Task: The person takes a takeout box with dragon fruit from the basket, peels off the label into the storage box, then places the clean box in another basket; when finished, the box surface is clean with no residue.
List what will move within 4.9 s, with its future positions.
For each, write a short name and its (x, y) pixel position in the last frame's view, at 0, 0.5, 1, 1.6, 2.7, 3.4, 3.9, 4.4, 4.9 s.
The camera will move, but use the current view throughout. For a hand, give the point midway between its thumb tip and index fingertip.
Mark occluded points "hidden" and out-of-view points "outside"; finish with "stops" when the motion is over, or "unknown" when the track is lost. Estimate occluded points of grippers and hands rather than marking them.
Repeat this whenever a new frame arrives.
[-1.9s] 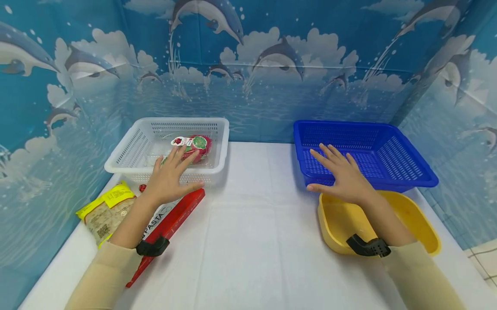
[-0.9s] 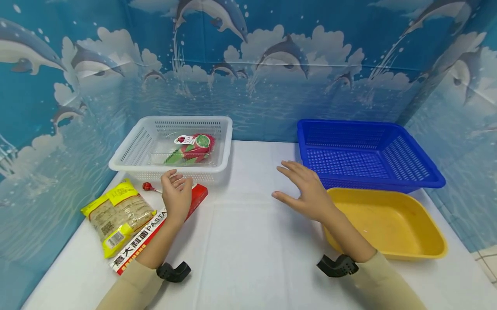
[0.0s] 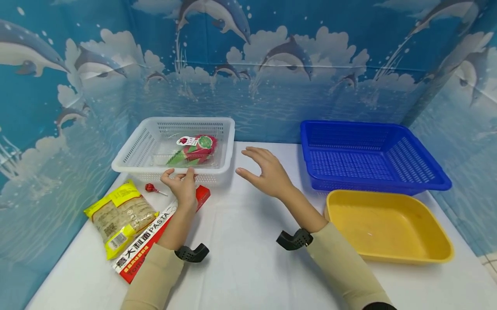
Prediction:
clear plastic takeout box with dragon fruit: (188, 151) (188, 151) (188, 151) (186, 150) (181, 150) (179, 145) (186, 134) (189, 127) (203, 127)
white and red fruit label sticker: (187, 141) (187, 141) (187, 141) (186, 141) (179, 140) (181, 134) (189, 122) (191, 115) (205, 114)
right hand: (248, 161) (223, 138) (218, 134) (217, 142) (214, 134) (217, 133) (228, 122) (233, 116) (249, 115)

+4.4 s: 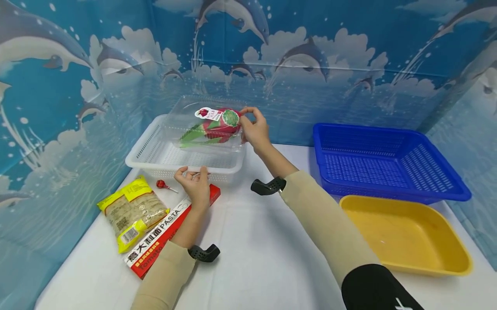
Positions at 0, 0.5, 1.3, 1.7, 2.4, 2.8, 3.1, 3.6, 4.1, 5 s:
clear plastic takeout box with dragon fruit: (206, 126) (221, 125) (250, 131) (265, 135) (281, 146) (283, 164) (280, 175) (278, 195) (275, 207) (273, 219)
white and red fruit label sticker: (208, 114) (222, 113) (254, 120) (268, 124) (284, 134) (285, 153) (282, 165) (277, 185) (275, 197) (274, 209)
right hand: (248, 116) (265, 115) (300, 124) (316, 126) (336, 137) (337, 156) (334, 167) (330, 187) (327, 201) (322, 214)

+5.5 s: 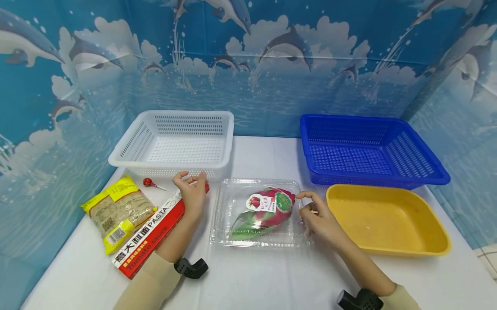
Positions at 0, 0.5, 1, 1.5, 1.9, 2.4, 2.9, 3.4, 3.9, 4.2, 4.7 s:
left hand: (203, 172) (219, 188) (229, 195) stops
right hand: (307, 205) (307, 205) (307, 205) (305, 204) (288, 201) (284, 200) (282, 202) (281, 202) (278, 200) (279, 198) (279, 195)

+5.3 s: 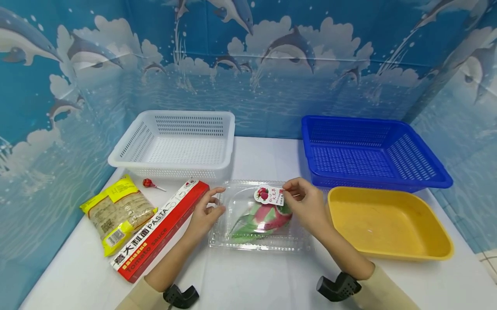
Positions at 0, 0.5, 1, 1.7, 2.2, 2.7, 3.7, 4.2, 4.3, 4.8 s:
white and red fruit label sticker: (269, 195) (285, 198) (306, 201) (336, 203) (351, 208) (347, 221) (345, 225) stops
left hand: (232, 199) (232, 199) (231, 199) (231, 199) (232, 198) (232, 198) (232, 209) (230, 208) (229, 207) (228, 204)
right hand: (292, 191) (310, 191) (331, 195) (359, 197) (373, 199) (364, 214) (366, 215) (368, 209) (370, 207) (387, 187)

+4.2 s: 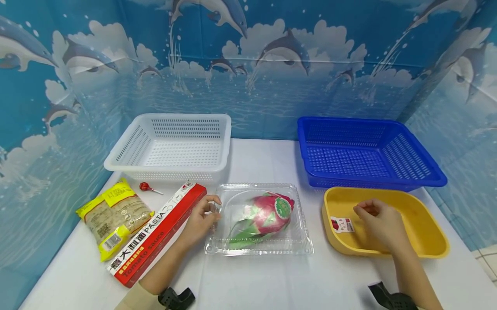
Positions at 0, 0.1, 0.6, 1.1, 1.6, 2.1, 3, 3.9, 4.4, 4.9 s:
clear plastic takeout box with dragon fruit: (258, 219) (258, 218) (259, 213) (264, 198) (272, 174) (291, 153) (339, 134) (362, 128) (357, 147) (356, 152)
left hand: (226, 210) (226, 209) (225, 206) (226, 191) (233, 165) (251, 141) (297, 120) (326, 114) (337, 127) (341, 135)
right hand: (364, 208) (366, 207) (382, 187) (388, 179) (387, 176) stops

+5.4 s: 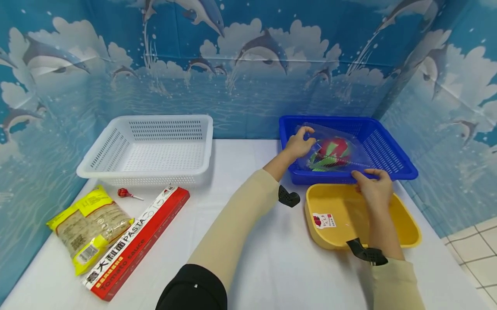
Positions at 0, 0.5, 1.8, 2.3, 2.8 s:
left hand: (322, 134) (323, 135) (321, 139) (296, 144) (272, 161)

